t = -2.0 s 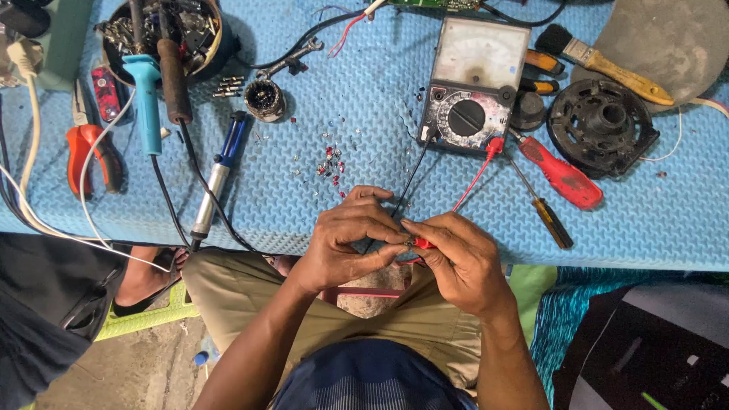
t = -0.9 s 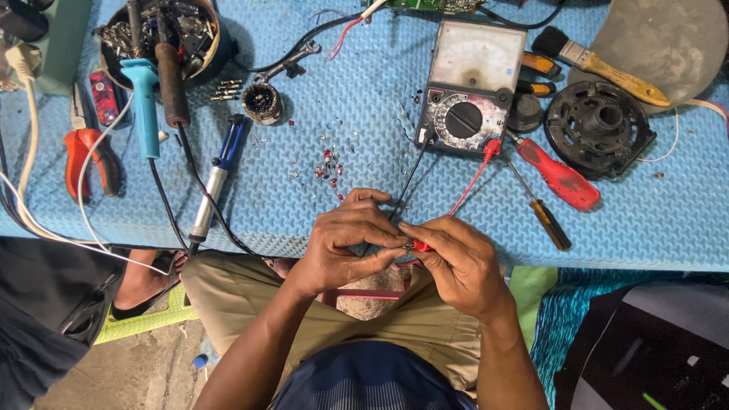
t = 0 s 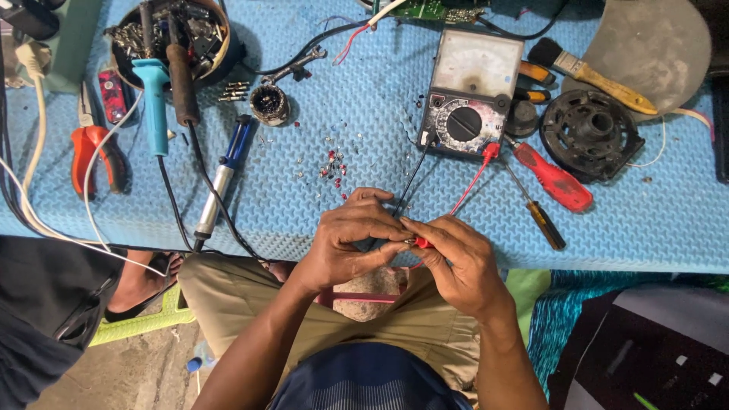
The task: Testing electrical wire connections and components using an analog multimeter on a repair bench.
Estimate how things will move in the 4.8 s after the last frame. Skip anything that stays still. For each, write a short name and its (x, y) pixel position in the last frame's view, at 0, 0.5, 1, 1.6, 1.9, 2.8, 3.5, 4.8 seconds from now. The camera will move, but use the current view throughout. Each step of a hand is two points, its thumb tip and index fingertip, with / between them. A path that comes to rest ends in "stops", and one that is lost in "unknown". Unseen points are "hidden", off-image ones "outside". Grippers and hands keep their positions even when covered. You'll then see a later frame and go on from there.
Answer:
red multimeter test probe: (424, 243) (495, 257) (477, 132) (496, 158) (472, 314) (481, 318) (498, 354) (448, 236)
black multimeter test probe: (370, 244) (372, 242) (372, 244) hidden hidden (352, 337) hidden (360, 221)
small electronic component: (410, 240) (406, 238) (411, 240) hidden hidden hidden hidden (399, 215)
left hand: (408, 243)/(408, 239) (407, 242)/(407, 238) (410, 242)/(410, 238) (402, 329)/(404, 318) (353, 287)/(353, 284) (363, 368)/(366, 365) (359, 338)/(361, 337) (393, 220)/(393, 210)
right hand: (416, 243)/(405, 223) (473, 237)/(475, 229) (451, 128)/(477, 124) (455, 154)/(491, 152) (450, 307)/(442, 306) (454, 304)/(454, 294) (462, 329)/(459, 321) (407, 219)/(406, 208)

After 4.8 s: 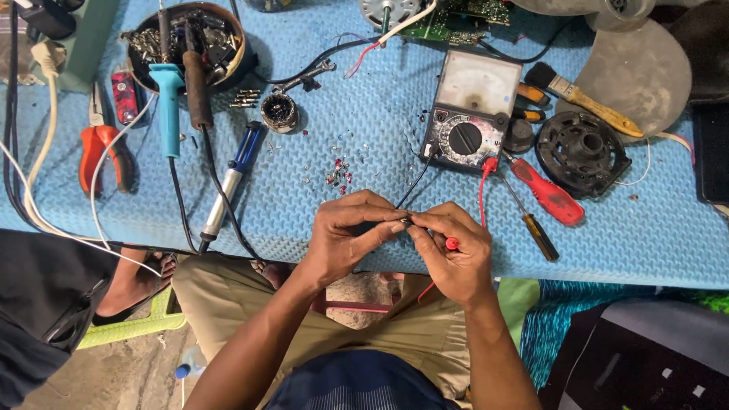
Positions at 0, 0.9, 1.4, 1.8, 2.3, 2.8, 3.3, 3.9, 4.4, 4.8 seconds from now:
red multimeter test probe: (451, 244) (446, 244) (431, 236) (417, 238) (414, 237) (413, 237) (412, 237) (430, 243) stops
black multimeter test probe: (369, 227) (368, 229) (371, 237) (371, 238) (369, 237) (368, 238) (366, 239) stops
left hand: (400, 227)/(401, 217) (400, 226)/(402, 217) (403, 235)/(400, 228) (402, 234)/(399, 229) (401, 235)/(398, 229) (401, 235)/(398, 230) (399, 235)/(397, 231) (400, 237)/(398, 234) (399, 236)/(401, 229) (401, 240)/(398, 235)
right hand: (413, 227)/(412, 216) (409, 227)/(408, 222) (431, 241)/(405, 224) (426, 238)/(398, 226) (421, 237)/(397, 225) (420, 236)/(395, 223) (420, 237)/(395, 224) (404, 236)/(407, 235) stops

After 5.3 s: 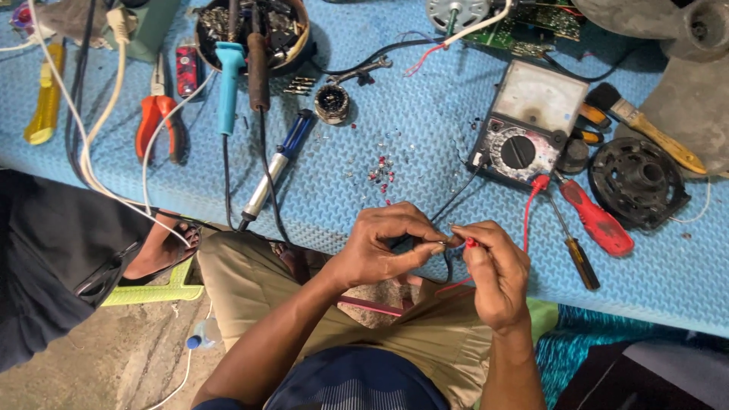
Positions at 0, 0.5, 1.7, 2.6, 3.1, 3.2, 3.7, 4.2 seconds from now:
red multimeter test probe: (470, 243) (462, 245) (454, 248) stops
right hand: (474, 249)/(454, 236) (459, 244)/(448, 228) (453, 247)/(445, 237) stops

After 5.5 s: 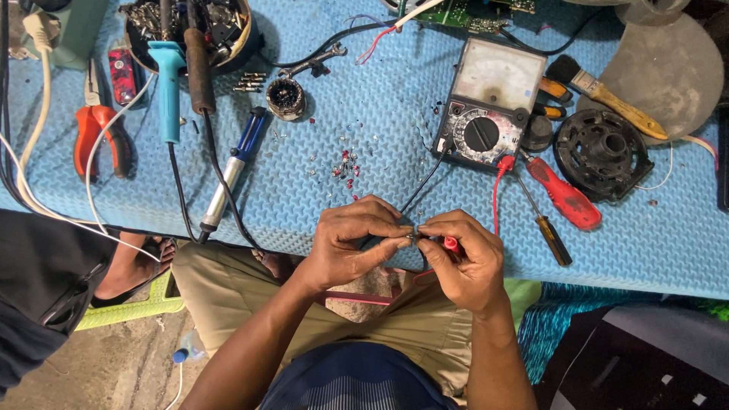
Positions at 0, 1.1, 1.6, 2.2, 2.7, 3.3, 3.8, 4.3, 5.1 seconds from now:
red multimeter test probe: (452, 245) (441, 252) (429, 243) (424, 241) (425, 242) (423, 242) (426, 242) (425, 246) (437, 265)
right hand: (420, 238)/(422, 230) (414, 244)/(412, 235) (425, 246)/(406, 216) (418, 243)/(403, 214) (420, 244)/(405, 216) (420, 243)/(402, 217) (421, 243)/(404, 217) (421, 248)/(404, 221) (421, 263)/(405, 243)

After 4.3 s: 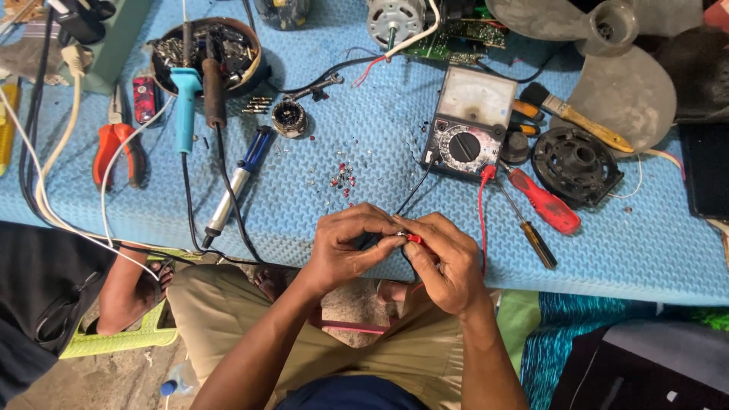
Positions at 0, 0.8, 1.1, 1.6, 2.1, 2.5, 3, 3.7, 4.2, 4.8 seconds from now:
red multimeter test probe: (416, 239) (427, 256) (429, 261) (429, 262) (422, 256) stops
small electronic component: (402, 233) (402, 240) (403, 241) (402, 243) (400, 246) stops
left hand: (401, 239)/(398, 232) (406, 244)/(399, 237) (407, 246)/(401, 238) (406, 248)/(399, 240) (401, 250)/(397, 243) (398, 249)/(394, 243) (398, 249)/(396, 241) (394, 252)/(392, 246) stops
right hand: (411, 241)/(395, 217) (412, 254)/(397, 236) (413, 258)/(400, 241) (412, 259)/(399, 244) (406, 253)/(392, 239) (403, 253)/(388, 242) (405, 251)/(393, 237) stops

